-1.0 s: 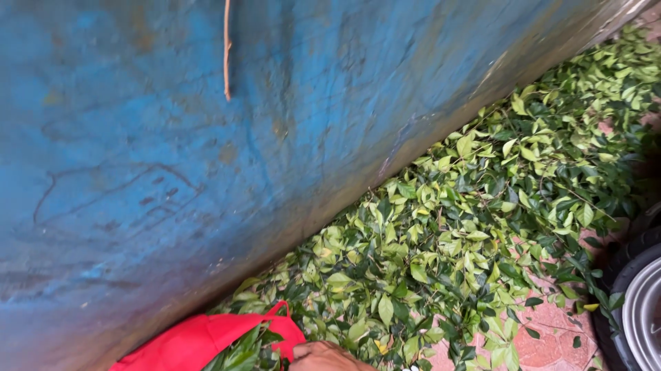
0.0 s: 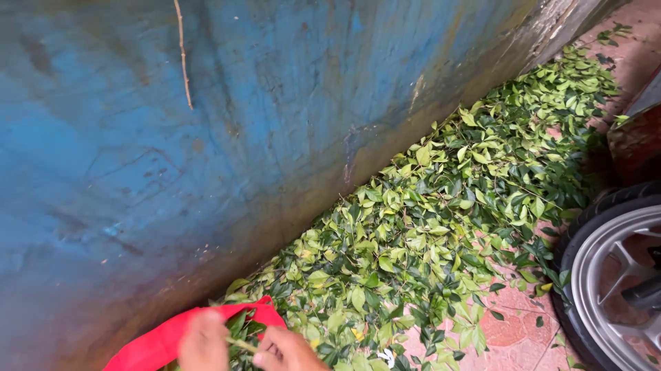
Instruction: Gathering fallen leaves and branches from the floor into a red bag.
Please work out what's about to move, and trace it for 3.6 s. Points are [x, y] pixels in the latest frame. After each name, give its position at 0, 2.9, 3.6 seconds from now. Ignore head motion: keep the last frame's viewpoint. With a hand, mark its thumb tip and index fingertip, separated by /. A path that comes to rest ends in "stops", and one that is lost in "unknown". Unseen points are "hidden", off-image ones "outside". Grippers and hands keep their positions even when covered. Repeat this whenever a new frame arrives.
left hand: [218, 318]/[221, 321] outside outside
right hand: [259, 360]/[270, 359] outside outside

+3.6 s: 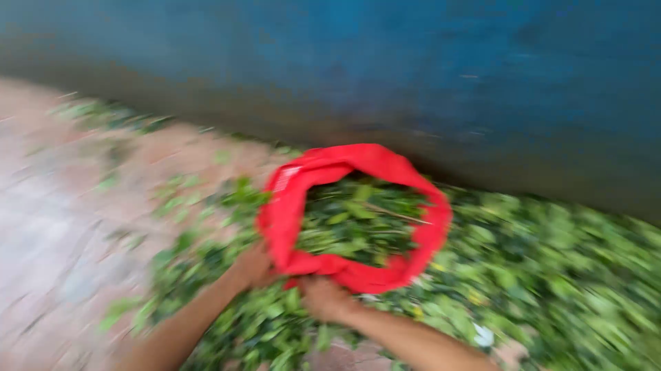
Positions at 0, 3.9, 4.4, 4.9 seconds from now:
bunch of green leaves and twigs: [279, 299] hidden hidden [367, 215]
right hand: [307, 298]/[301, 282] [406, 253]/[403, 240] unknown

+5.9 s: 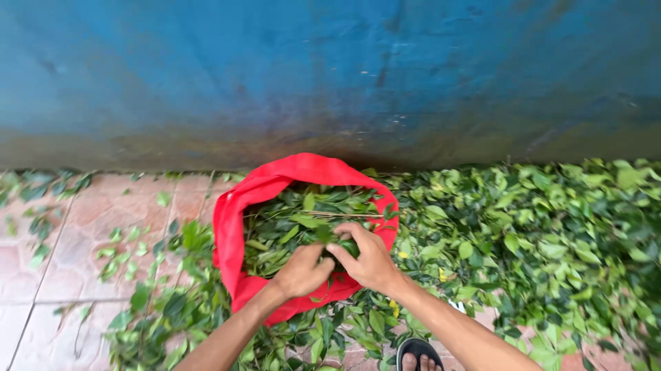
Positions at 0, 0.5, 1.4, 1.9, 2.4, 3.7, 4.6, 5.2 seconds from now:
red fabric bag: [305, 235] [305, 235] [310, 222] [302, 226] [302, 226] [302, 226] [298, 221] [295, 234]
bunch of green leaves and twigs: [333, 241] [320, 215] [282, 218] hidden hidden hidden hidden hidden
handful of green leaves: hidden hidden hidden hidden [206, 279] [326, 151] [286, 215] hidden
left hand: [328, 251]/[331, 244] [316, 218]/[316, 196] [238, 235]/[224, 222] [218, 289]/[224, 277] [236, 312]/[241, 308] [224, 155]/[236, 137] [250, 235]/[251, 196] [184, 251]/[172, 243]
right hand: [332, 248]/[336, 232] [334, 223]/[328, 211] [302, 222]/[286, 205] [262, 238]/[255, 216] [281, 291]/[274, 273] [330, 177]/[324, 170] [248, 236]/[248, 217] [276, 229]/[275, 219]

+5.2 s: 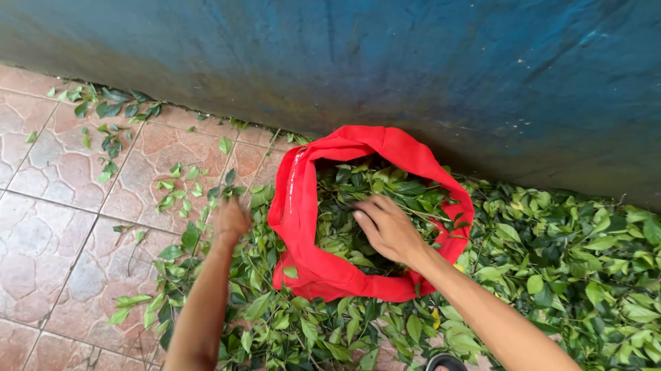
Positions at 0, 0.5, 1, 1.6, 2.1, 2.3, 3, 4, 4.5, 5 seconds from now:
long thin bare branch: [224, 196] [232, 172] [363, 182] [387, 205] [423, 206] [449, 220] [431, 215] [400, 242] [429, 221] [501, 222]
left hand: [249, 209]/[238, 198] [229, 199]/[219, 194] [329, 207]/[336, 189] [370, 216]/[368, 208] [392, 239]/[394, 243] [415, 258]/[416, 262] [426, 219]/[431, 228] [400, 247]/[386, 249] [458, 229]/[445, 218] [514, 196]/[519, 180]
right hand: [358, 216]/[357, 205] [373, 218]/[371, 209] [372, 207]/[379, 188] [466, 201]/[482, 198] [481, 172]/[473, 191] [495, 162]/[478, 183] [450, 185]/[448, 187] [431, 266]/[451, 227] [428, 236]/[415, 220] [426, 216]/[423, 189]

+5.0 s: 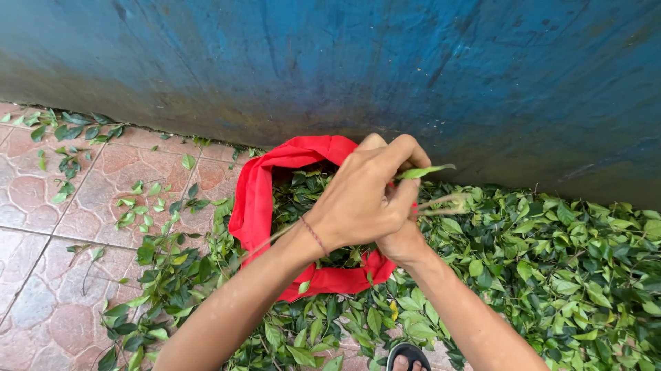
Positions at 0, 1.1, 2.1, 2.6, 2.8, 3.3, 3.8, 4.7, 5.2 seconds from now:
long thin bare branch: [413, 209] [378, 188] [324, 200] [327, 199] [305, 187] hidden hidden hidden hidden
leafy green sprig: hidden hidden hidden hidden hidden hidden [229, 274] [343, 194] [351, 187]
left hand: [413, 183]/[416, 170] [349, 168]/[347, 181] [300, 124]/[307, 137] [265, 205]/[257, 178] [276, 206]/[279, 179] [238, 247]/[236, 243] [248, 302]/[247, 295] [333, 140]/[325, 142] [329, 130]/[314, 130]
right hand: [357, 210]/[354, 187] [370, 213]/[372, 211] [326, 221]/[323, 212] [341, 224]/[345, 216] [300, 209]/[311, 184] [281, 214]/[277, 197] [305, 239]/[302, 233] [331, 221]/[327, 212] [383, 199]/[376, 194]

